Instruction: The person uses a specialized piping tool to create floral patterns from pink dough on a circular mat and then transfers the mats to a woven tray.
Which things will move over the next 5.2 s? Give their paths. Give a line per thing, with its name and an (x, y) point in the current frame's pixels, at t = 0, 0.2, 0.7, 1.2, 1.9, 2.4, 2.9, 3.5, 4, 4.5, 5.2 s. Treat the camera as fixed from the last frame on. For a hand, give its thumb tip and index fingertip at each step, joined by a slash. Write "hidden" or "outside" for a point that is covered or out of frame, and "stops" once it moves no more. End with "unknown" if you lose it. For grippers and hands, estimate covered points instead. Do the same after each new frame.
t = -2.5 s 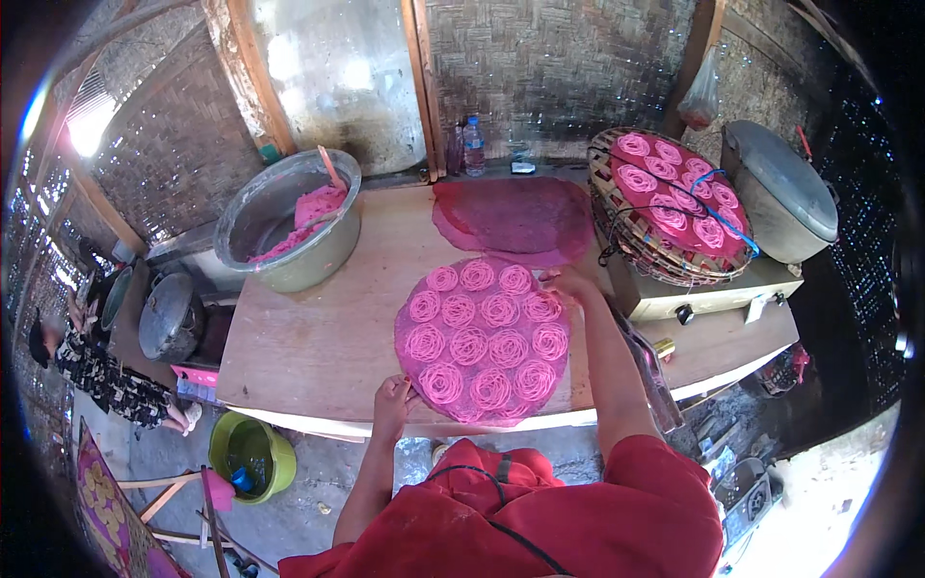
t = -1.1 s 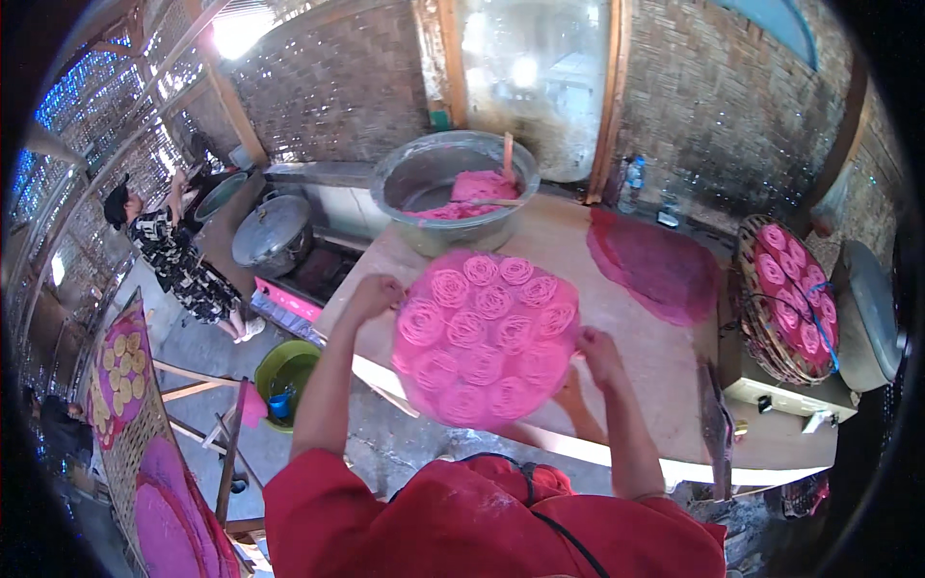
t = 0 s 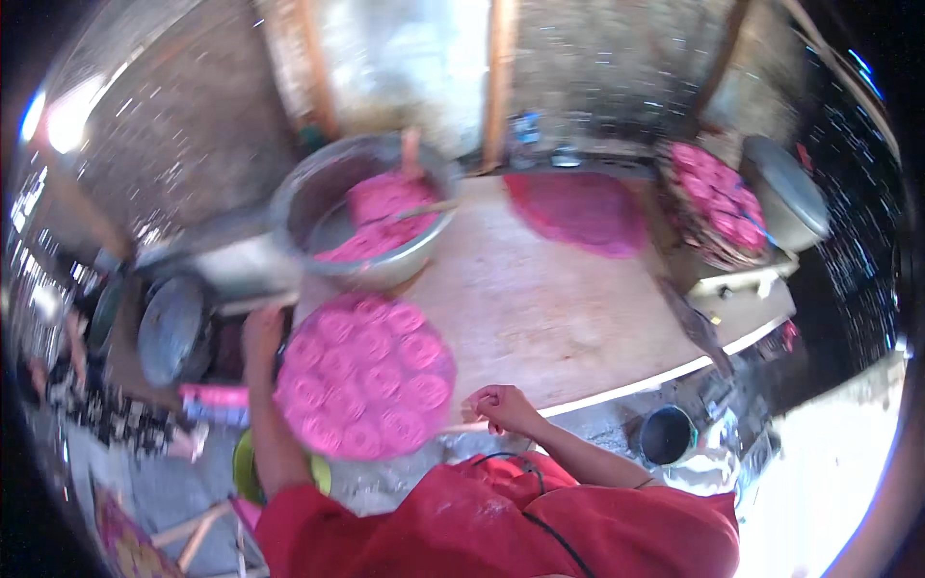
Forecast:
red mesh mat with pink dough rosettes: (717, 197) (717, 197) (717, 197) (717, 197) (717, 197) (717, 197) (730, 200) (730, 200) (693, 213) (656, 260) (651, 259)
woven bamboo tray stack with cord handles: (710, 211) (710, 211) (710, 211) (711, 208) (703, 209) (714, 210) (728, 208) (724, 209) (652, 228) (601, 272) (619, 272)
left hand: (286, 313)/(284, 309) (265, 347)/(266, 340) (705, 237)/(708, 226) (724, 218)/(723, 213) (575, 229)/(565, 220) (626, 217)/(613, 194) (660, 113)/(661, 114) (662, 62)/(659, 60) (586, 33)/(576, 31) (514, 70)/(515, 77) (501, 162)/(496, 157)
right hand: (485, 401)/(481, 398) (649, 314)/(644, 305) (741, 216)/(742, 212) (739, 206)/(737, 200) (769, 272)/(768, 266) (788, 238)/(786, 235) (790, 154)/(778, 151) (802, 143)/(784, 136) (829, 149)/(786, 125) (820, 173)/(769, 161) (738, 172)/(701, 171)

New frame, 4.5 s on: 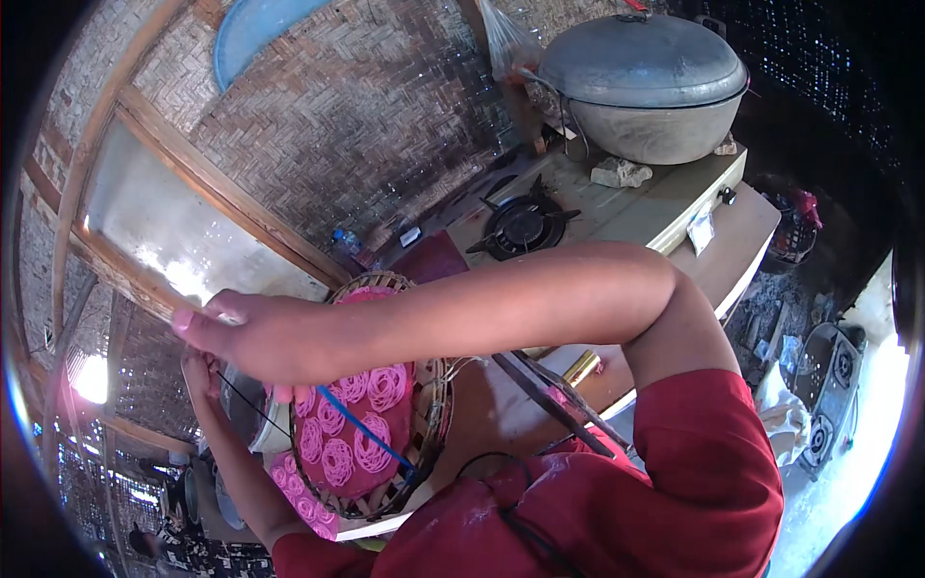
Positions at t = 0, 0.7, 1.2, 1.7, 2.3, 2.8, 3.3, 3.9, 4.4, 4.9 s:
red mesh mat with pink dough rosettes: (354, 405) (390, 381) (396, 377) (400, 378) (413, 369) (420, 369) (411, 372) (414, 371) (376, 345) (402, 342)
woven bamboo tray stack with cord handles: (370, 405) (405, 385) (412, 381) (394, 391) (411, 382) stops
left hand: (192, 336)/(201, 331) (222, 398)/(227, 388) (266, 460)/(276, 460) (335, 412)/(334, 408) (341, 371)/(340, 367) (345, 370)/(344, 368) (346, 371)/(345, 370) (341, 368)/(340, 367) (323, 396)/(322, 396) (355, 414)/(349, 418)
right hand: (177, 316)/(220, 326) (399, 209)/(397, 229) (513, 226)/(516, 222) (476, 295)/(476, 285) (494, 328)/(500, 326) (496, 325)/(499, 324) (471, 352)/(478, 341) (493, 336)/(495, 330) (417, 258)/(423, 253) (426, 246)/(435, 244)

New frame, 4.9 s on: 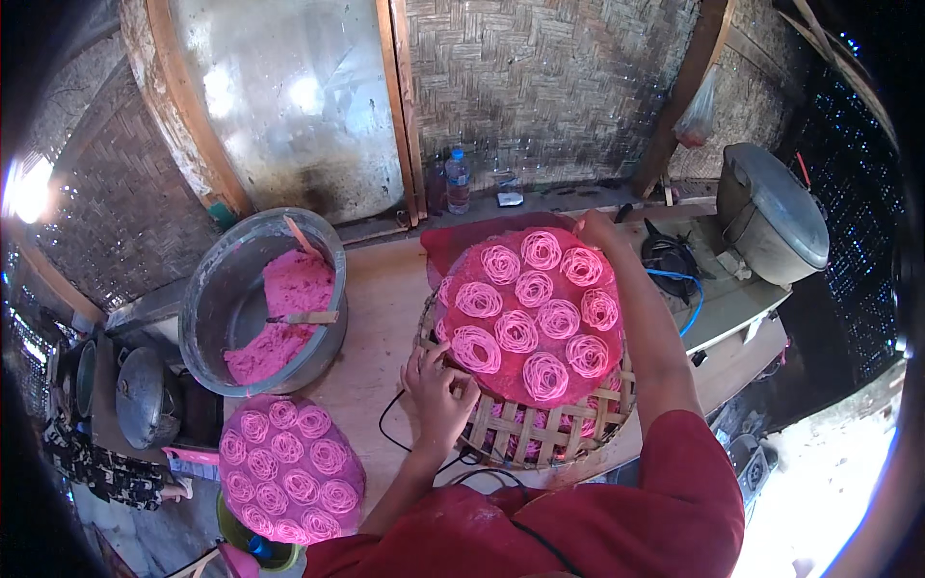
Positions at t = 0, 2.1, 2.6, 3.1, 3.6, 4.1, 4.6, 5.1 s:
purple mesh mat with pink dough rosettes: (292, 468) (297, 470) (297, 466) (288, 482) (317, 526) (552, 379) (552, 365) (547, 363)
red mesh mat with pink dough rosettes: (532, 314) (531, 254) stops
left hand: (472, 383)/(464, 387) (241, 514)/(245, 506) (230, 497)/(237, 495) (223, 508)/(227, 508) (212, 550)/(213, 548) (408, 392)/(410, 391) (454, 400)/(453, 399) (429, 412)/(420, 404)
right hand: (574, 228)/(578, 230) (358, 403)/(363, 406) (355, 420)/(358, 427) (333, 424)/(336, 424) (373, 434)/(381, 428) (651, 282)/(648, 283) (640, 307)/(636, 307) (647, 312)/(645, 310)

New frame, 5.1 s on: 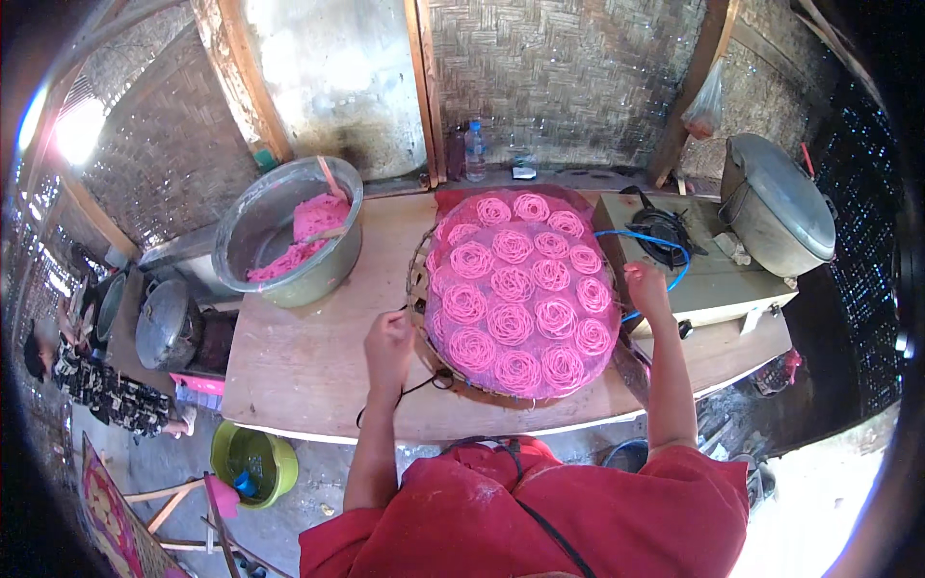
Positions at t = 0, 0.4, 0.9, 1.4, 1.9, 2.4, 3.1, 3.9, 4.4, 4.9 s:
left hand: (407, 329)/(400, 322) (351, 386)/(342, 378) (366, 377)/(366, 370) (365, 369)/(364, 364) (366, 361)/(364, 358) (379, 335)/(372, 325) (280, 295)/(273, 268) (467, 281)/(485, 264) (362, 353)/(363, 339) (357, 353)/(360, 346)
right hand: (627, 272)/(627, 271) (620, 368)/(614, 372) (586, 385)/(589, 391) (587, 387)/(590, 393) (610, 388)/(608, 390) (673, 300)/(690, 295) (671, 283)/(689, 282) (556, 327)/(562, 304) (600, 384)/(598, 386) (593, 388)/(593, 386)

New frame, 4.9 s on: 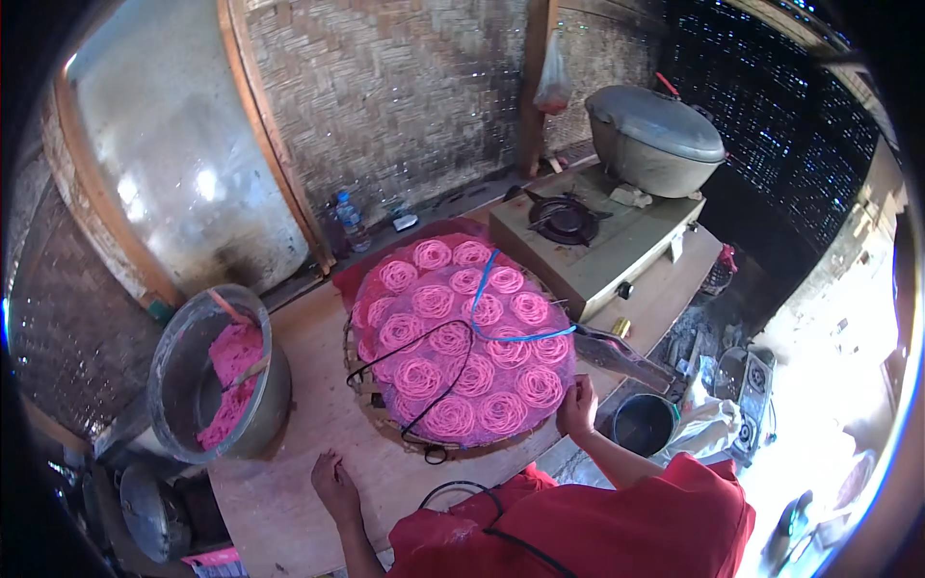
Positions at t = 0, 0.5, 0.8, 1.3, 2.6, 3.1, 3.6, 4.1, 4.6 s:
wooden dough press with brass nozzle: (622, 357) (622, 357) (622, 357) (622, 357) (622, 357) (622, 357) (608, 352) (625, 315) (354, 521)
left hand: (340, 467)/(339, 458) (335, 466)/(335, 459) (334, 466)/(335, 459) (335, 467)/(334, 459) (333, 465)/(334, 458) (333, 465)/(334, 460) (334, 462)/(335, 456) (323, 434)/(305, 409) (196, 552)/(233, 538)
right hand: (573, 384)/(571, 383) (569, 385)/(570, 385) (568, 387)/(569, 385) (567, 388)/(570, 385) (568, 388)/(570, 384) (567, 389)/(569, 384) (612, 373)/(626, 344) (665, 374)/(674, 323) (435, 507)/(409, 501)

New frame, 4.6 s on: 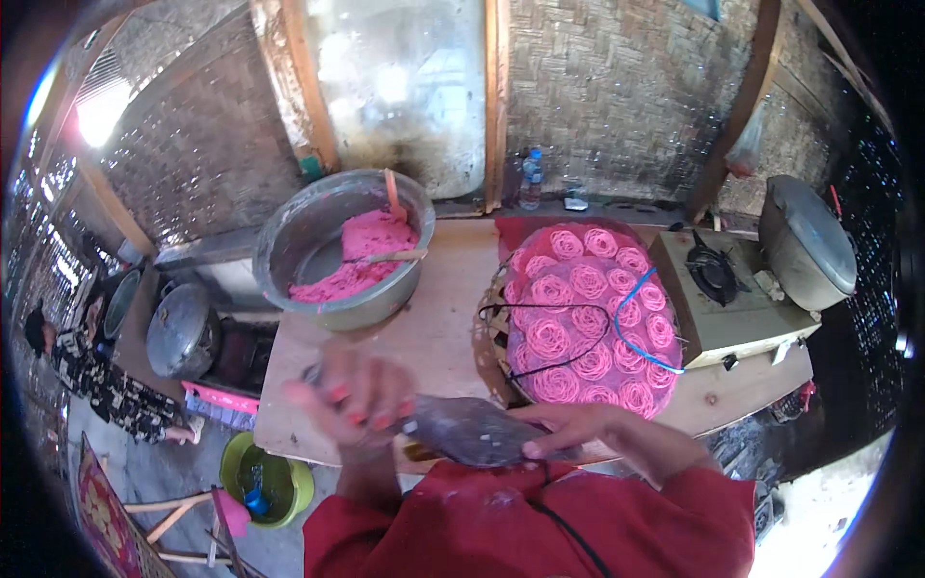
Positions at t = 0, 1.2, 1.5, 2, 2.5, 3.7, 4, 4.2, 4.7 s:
wooden dough press with brass nozzle: (462, 429) (369, 365) (364, 363) (360, 378) (286, 401) (351, 414) (363, 418) (351, 411) (356, 413)
empty pink mesh mat: (535, 227) (539, 245) (541, 240) (556, 163) (520, 319) (393, 390) stops
left hand: (273, 388)/(339, 391) (331, 357)/(327, 367) (334, 348)/(330, 363) (326, 353)/(326, 366) (233, 383)/(238, 394) (266, 345)/(286, 362) (289, 364)/(306, 380) (271, 356)/(292, 373) (280, 354)/(297, 375)
right hand: (527, 451)/(492, 438) (524, 234)/(528, 231) (549, 210)/(542, 208) (576, 101)/(572, 109) (608, 236)/(583, 227) (397, 414)/(408, 451) (396, 417)/(433, 458) (386, 412)/(423, 447) (401, 417)/(437, 451)

